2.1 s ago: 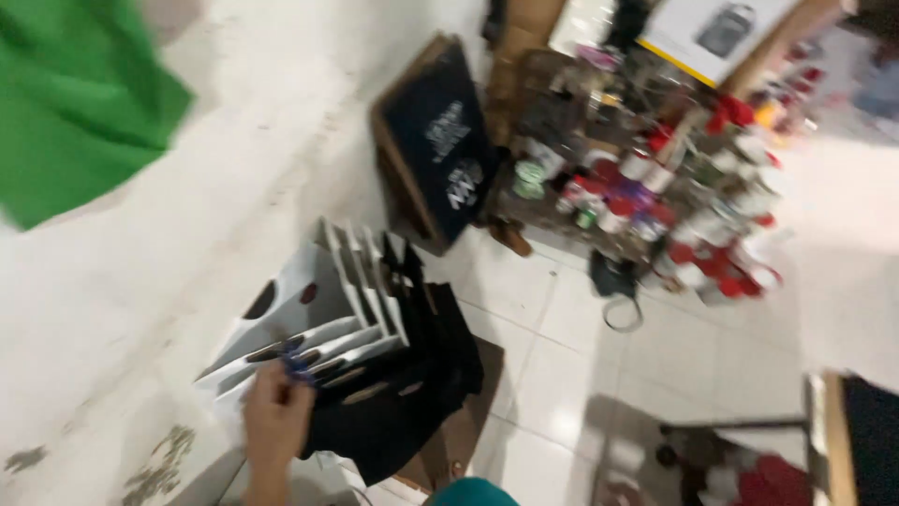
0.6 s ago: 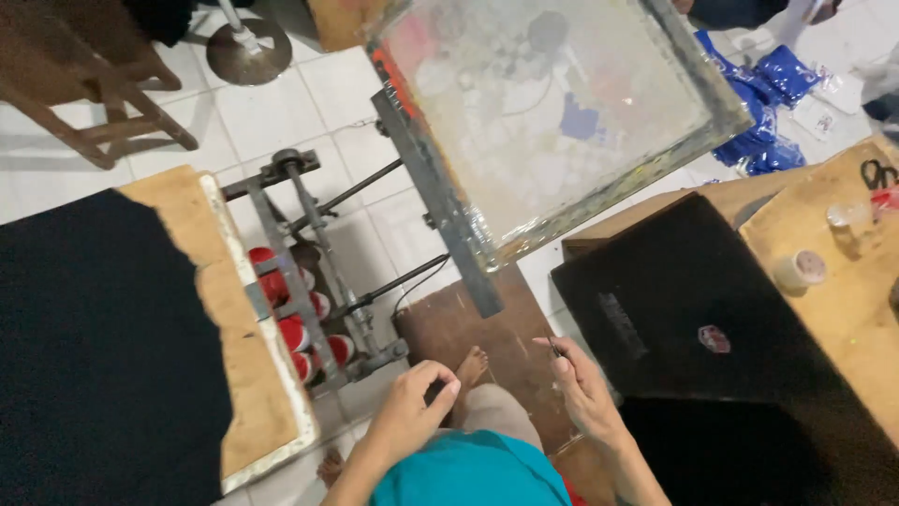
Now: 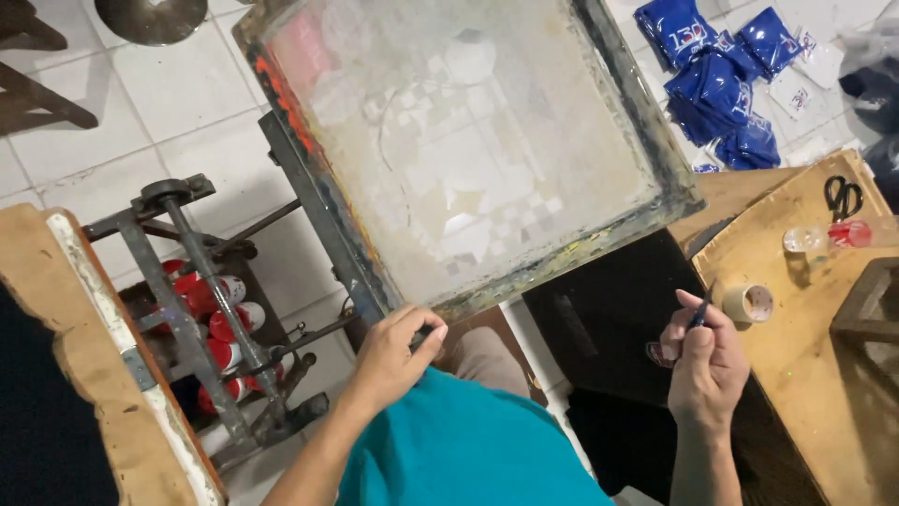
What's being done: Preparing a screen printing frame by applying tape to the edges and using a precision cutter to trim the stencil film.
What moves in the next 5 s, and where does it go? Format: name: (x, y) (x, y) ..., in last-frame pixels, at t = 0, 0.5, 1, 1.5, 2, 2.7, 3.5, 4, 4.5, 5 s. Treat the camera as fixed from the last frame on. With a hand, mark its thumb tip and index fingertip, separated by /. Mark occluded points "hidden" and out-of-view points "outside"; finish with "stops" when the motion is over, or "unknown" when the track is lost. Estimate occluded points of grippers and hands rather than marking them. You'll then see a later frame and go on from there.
blue thread snips: (698, 316) (785, 151) (732, 144) (722, 145) (726, 138) (730, 137) (687, 189) (649, 223) (642, 239) (641, 237)
left hand: (442, 333)/(443, 336) (543, 237)/(534, 224) (562, 206)/(550, 199) (553, 207)/(538, 208) (558, 204)/(540, 206) (559, 199)/(547, 198) (562, 197)/(549, 195) (553, 180)/(542, 189) (562, 190)/(547, 184) (559, 177)/(547, 189)
right hand: (699, 328)/(682, 295) (807, 146)/(772, 131) (745, 144)/(714, 136) (732, 127)/(706, 130) (735, 130)/(712, 130) (742, 132)/(716, 131) (687, 199)/(689, 177) (636, 236)/(645, 209) (632, 250)/(639, 224) (635, 244)/(640, 222)

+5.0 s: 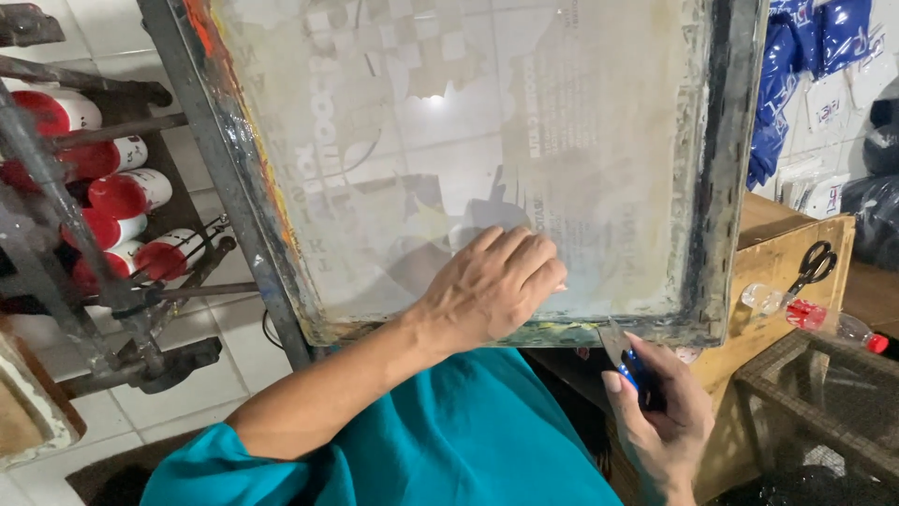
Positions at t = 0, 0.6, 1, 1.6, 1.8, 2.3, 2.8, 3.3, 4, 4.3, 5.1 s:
blue thread snips: (627, 364) (597, 363) (586, 362) (582, 346) (583, 345) (582, 343) (647, 347) (680, 365) (681, 369) (686, 362) (694, 362)
right hand: (616, 372)/(634, 342) (613, 360)/(565, 348) (597, 348)/(550, 352) (600, 332)/(551, 340) (601, 329)/(552, 340) (596, 325)/(552, 335) (671, 337)/(617, 330) (706, 363)/(657, 341) (703, 372)/(663, 345) (708, 365)/(665, 343) (714, 367)/(673, 339)

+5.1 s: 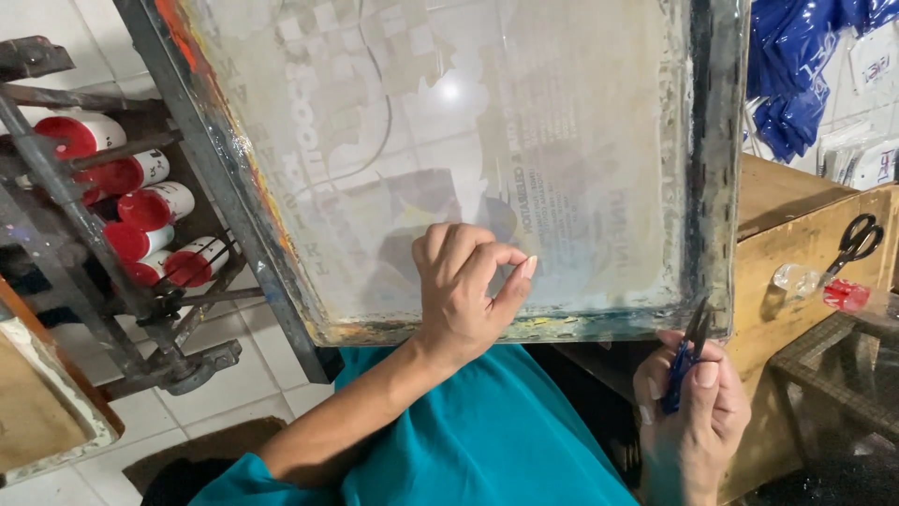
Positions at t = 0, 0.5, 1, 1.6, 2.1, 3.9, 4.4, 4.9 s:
blue thread snips: (685, 358) (688, 363) (742, 375) (883, 315) (884, 268) hidden hidden (878, 302)
left hand: (529, 259)/(514, 266) (518, 257)/(505, 265) (444, 264)/(468, 251) (516, 295)/(556, 272) (529, 353)/(532, 331) outside/(855, 268) (892, 288)/outside outside
right hand: (705, 364)/(665, 335) (706, 370)/(669, 338) (771, 387)/(728, 356) outside/(856, 291) outside/(860, 249) unknown

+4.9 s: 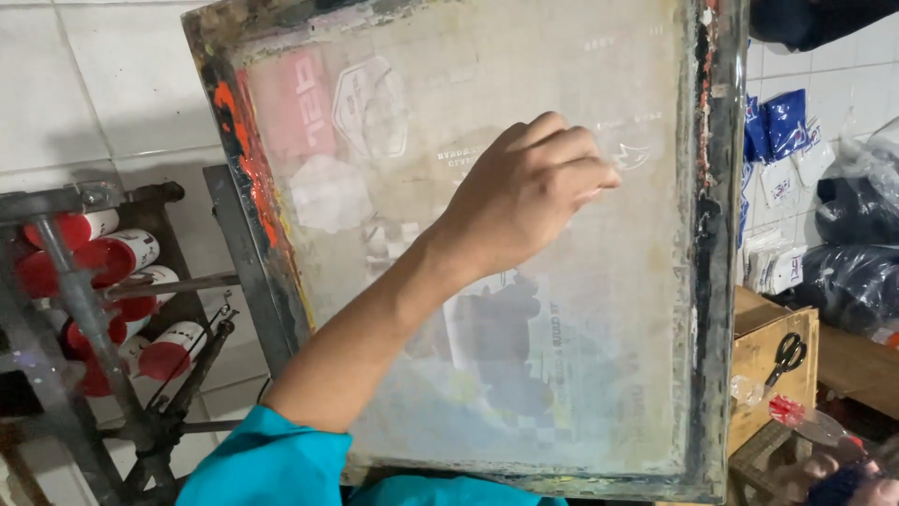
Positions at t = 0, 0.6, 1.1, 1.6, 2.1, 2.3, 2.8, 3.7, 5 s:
blue thread snips: (840, 485) (829, 393) (804, 381) (797, 391) (781, 389) (778, 387) (771, 386) stops
left hand: (604, 187)/(606, 184) (560, 195)/(566, 210) (559, 201)/(565, 219) (532, 178)/(552, 216) (564, 180)/(560, 209) (559, 173)/(546, 219) (576, 189)/(578, 209) (547, 220)/(529, 238) (540, 218)/(534, 225)
right hand: outside/(886, 444) (874, 394)/(821, 356) (838, 390)/(795, 351) (827, 395)/(792, 365) (816, 394)/(776, 358) (808, 396)/(776, 363) (793, 392)/(763, 357) (790, 388)/(755, 349) (789, 396)/(752, 355)

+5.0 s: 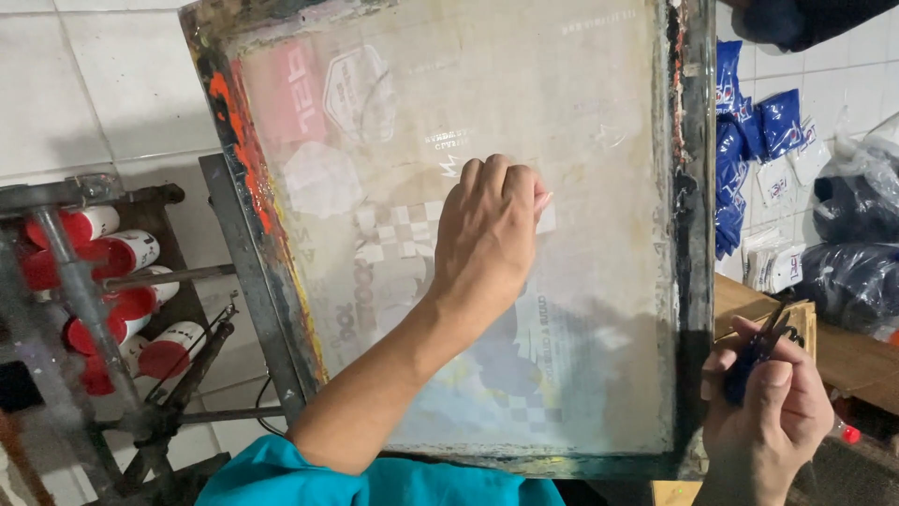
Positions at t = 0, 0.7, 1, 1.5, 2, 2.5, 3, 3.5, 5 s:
blue thread snips: (756, 354) (753, 348) (751, 348) (750, 349) (749, 352) (750, 349) (721, 296) (683, 193) (601, 107)
left hand: (533, 194)/(527, 200) (528, 201)/(526, 183) (533, 203)/(529, 206) (510, 204)/(519, 190) (535, 206)/(532, 205) (536, 205)/(537, 212) (545, 208)/(539, 199) (537, 200)/(534, 208) (526, 201)/(531, 201)
right hand: (778, 360)/(744, 326) (774, 353)/(740, 322) (773, 350)/(740, 322) (771, 354)/(743, 325) (769, 355)/(741, 324) (769, 352)/(740, 324) (724, 306)/(734, 260) (703, 195)/(681, 196) (571, 143)/(557, 142)

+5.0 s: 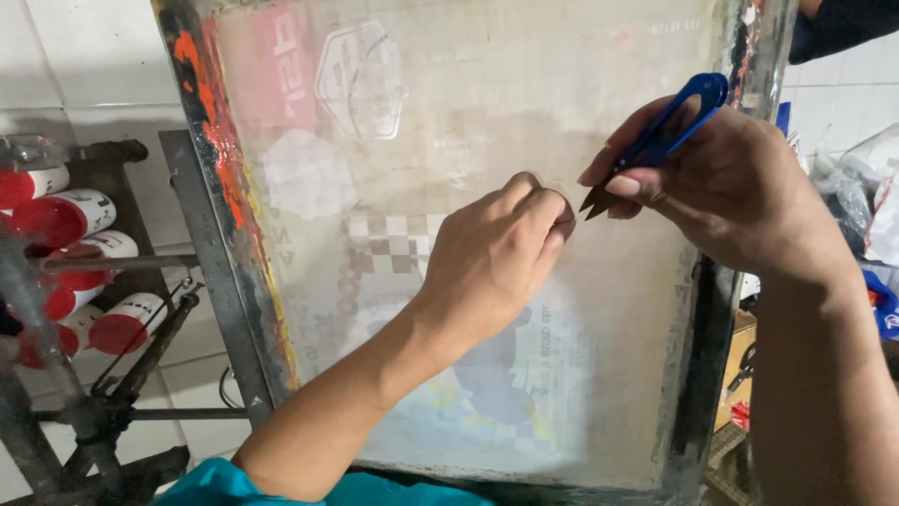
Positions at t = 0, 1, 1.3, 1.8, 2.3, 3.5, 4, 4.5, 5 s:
blue thread snips: (655, 145) (772, 119) (860, 187) (840, 283) (790, 319) stops
left hand: (542, 231)/(549, 231) (523, 226)/(544, 238) (526, 206)/(547, 231) (520, 199)/(550, 232) (544, 208)/(553, 241) (542, 226)/(551, 248) (557, 235)/(552, 251) (555, 235)/(548, 256) (549, 240)/(552, 256)
right hand: (614, 183)/(592, 176) (731, 131)/(715, 111) (816, 186)/(779, 204) (828, 271)/(787, 298) (782, 317)/(760, 316) (784, 308)/(760, 322) (786, 307)/(759, 316) (780, 304)/(756, 318) (778, 307)/(758, 315)

